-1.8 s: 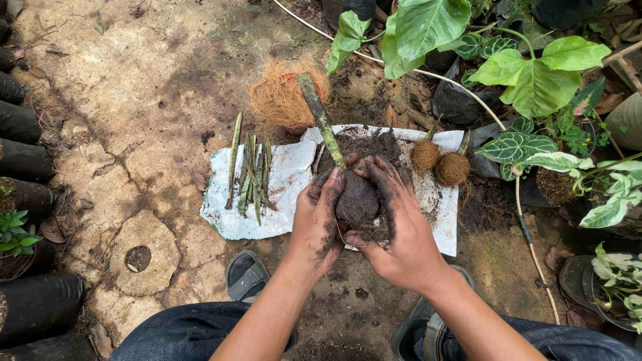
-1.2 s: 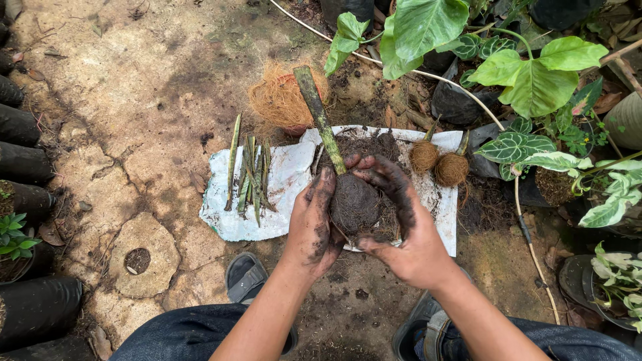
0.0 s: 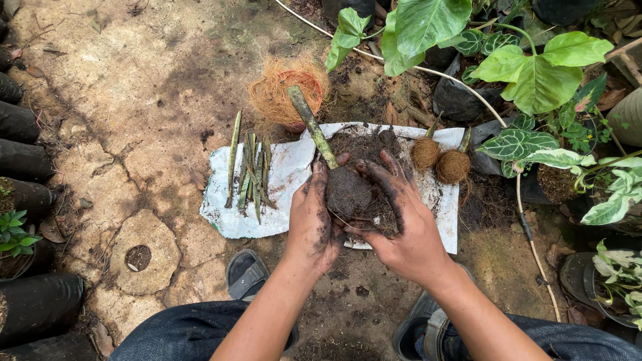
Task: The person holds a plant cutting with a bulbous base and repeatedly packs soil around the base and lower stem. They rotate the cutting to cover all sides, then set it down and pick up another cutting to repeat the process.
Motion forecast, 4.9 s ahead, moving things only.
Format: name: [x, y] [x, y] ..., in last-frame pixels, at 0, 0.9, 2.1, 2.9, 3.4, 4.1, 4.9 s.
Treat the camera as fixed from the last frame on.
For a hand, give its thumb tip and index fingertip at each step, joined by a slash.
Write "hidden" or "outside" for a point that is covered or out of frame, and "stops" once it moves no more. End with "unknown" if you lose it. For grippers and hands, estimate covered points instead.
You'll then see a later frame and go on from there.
left hand: [319, 165]/[347, 160] [324, 170]/[331, 159] [325, 167]/[343, 164] [326, 172]/[336, 166] [310, 165]/[334, 162] [322, 167]/[347, 161] [320, 168]/[347, 166]
right hand: [352, 228]/[367, 170] [353, 232]/[351, 182] [349, 236]/[370, 169] [346, 235]/[345, 184] [351, 231]/[362, 174] [361, 236]/[358, 179] [345, 244]/[333, 208]

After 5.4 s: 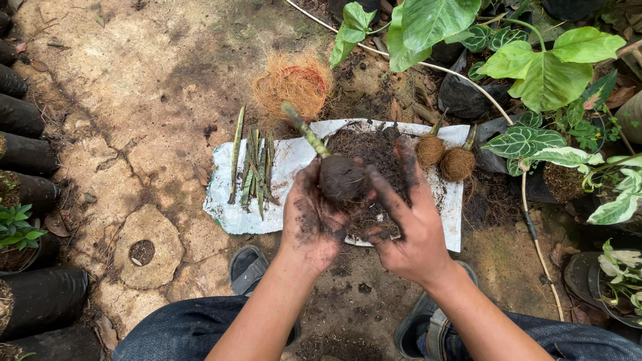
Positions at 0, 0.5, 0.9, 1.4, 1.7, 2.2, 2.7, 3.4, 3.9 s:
left hand: [309, 168]/[336, 159] [320, 166]/[365, 174] [322, 163]/[360, 170] [328, 161]/[350, 169] [320, 164]/[347, 167] [317, 166]/[340, 154] [316, 164]/[333, 155] [314, 167]/[324, 153] [310, 180]/[315, 156]
right hand: [364, 223]/[371, 172] [350, 240]/[346, 199] [352, 234]/[347, 198] [371, 226]/[368, 183] [374, 221]/[361, 183] [365, 220]/[363, 172] [350, 226]/[358, 174] [349, 232]/[360, 174] [361, 218]/[367, 165]

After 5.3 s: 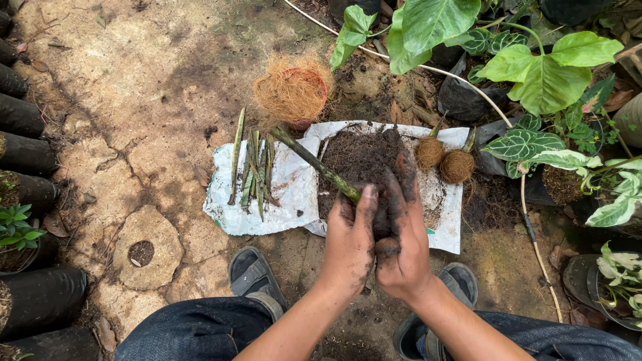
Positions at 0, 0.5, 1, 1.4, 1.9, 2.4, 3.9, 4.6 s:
green plant cutting with dark soil ball: [377, 211] [366, 208] [371, 217] [369, 224] [376, 223] [366, 191] [379, 204] [391, 210]
left hand: [368, 189]/[380, 192] [347, 183]/[363, 185] [353, 189]/[371, 195] [364, 192]/[380, 196] [366, 197]/[381, 194] [342, 178]/[361, 170] [364, 191]/[376, 179] [377, 200]/[398, 194]
right hand: [384, 230]/[383, 179] [421, 221]/[398, 159] [404, 229]/[383, 168] [393, 228]/[360, 173] [407, 223]/[375, 157] [365, 212]/[388, 176] [397, 190]/[379, 168] [405, 232]/[418, 156]

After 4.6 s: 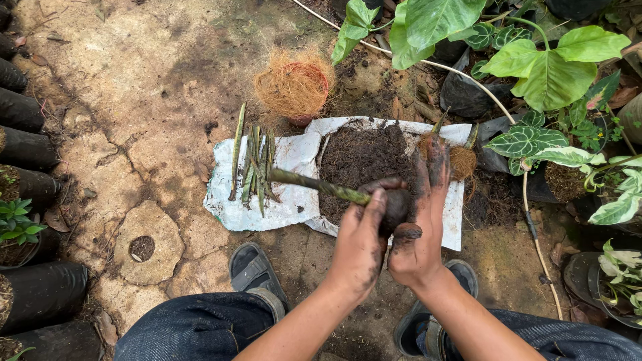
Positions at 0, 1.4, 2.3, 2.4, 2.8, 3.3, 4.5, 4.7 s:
green plant cutting with dark soil ball: [392, 207] [367, 205] [395, 221] [399, 227] [384, 203] [390, 213] [373, 201] [368, 211]
left hand: [379, 196]/[399, 191] [351, 177]/[362, 176] [391, 207]/[394, 177] [402, 209]/[398, 171] [361, 175]/[375, 180] [381, 193]/[396, 183] [339, 173]/[364, 179] [336, 175]/[361, 185]
right hand: [407, 229]/[420, 152] [477, 200]/[424, 144] [443, 206]/[408, 147] [431, 202]/[405, 152] [450, 212]/[415, 144] [399, 203]/[401, 155] [436, 204]/[405, 147] [420, 206]/[400, 153]

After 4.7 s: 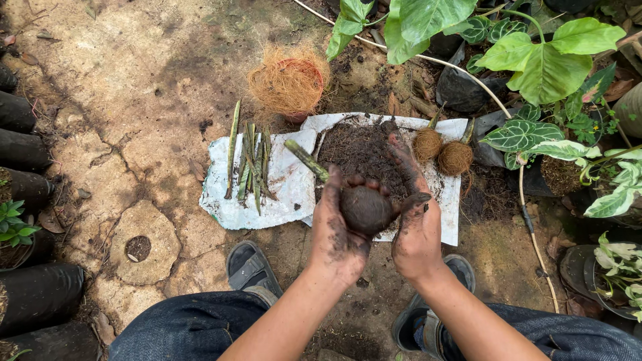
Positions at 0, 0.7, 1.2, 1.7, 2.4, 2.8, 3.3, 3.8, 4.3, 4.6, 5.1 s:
green plant cutting with dark soil ball: [364, 208] [376, 204] [383, 203] [386, 209] [377, 204] [370, 209] [373, 210] [365, 212] [369, 213] [385, 206] [374, 210]
left hand: [331, 172]/[357, 181] [352, 180]/[366, 180] [357, 189]/[373, 188] [377, 188]/[386, 182] [390, 196]/[383, 182] [363, 179]/[373, 179] [369, 179]/[373, 177] [366, 192]/[367, 189] [367, 185]/[382, 190] [369, 186]/[383, 187] [378, 193]/[384, 196]
right hand: [416, 202]/[395, 149] [421, 221]/[387, 155] [435, 182]/[402, 140] [438, 167]/[391, 136] [441, 165]/[390, 150] [434, 174]/[397, 147] [409, 198]/[390, 154] [369, 216]/[372, 156] [372, 213]/[363, 172] [427, 193]/[400, 145] [385, 205]/[383, 152]

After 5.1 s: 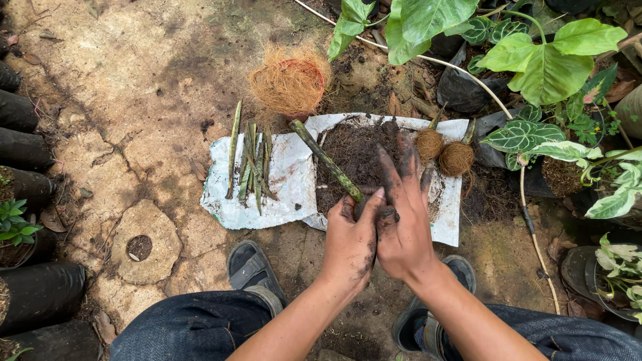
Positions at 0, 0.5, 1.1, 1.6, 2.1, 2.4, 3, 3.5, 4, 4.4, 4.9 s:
left hand: [378, 194]/[385, 197] [372, 193]/[386, 200] [373, 189]/[383, 182] [359, 179]/[376, 181] [360, 178]/[378, 187] [365, 185]/[386, 188] [351, 175]/[366, 179] [367, 191]/[386, 192] [369, 190]/[381, 192] [354, 182]/[371, 186] [348, 177]/[371, 181]
right hand: [385, 205]/[384, 152] [408, 211]/[411, 140] [409, 214]/[409, 139] [416, 213]/[403, 139] [427, 213]/[402, 144] [370, 218]/[361, 172] [405, 221]/[379, 164] [393, 212]/[367, 171] [391, 231]/[369, 164] [455, 202]/[403, 149] [436, 199]/[405, 157]

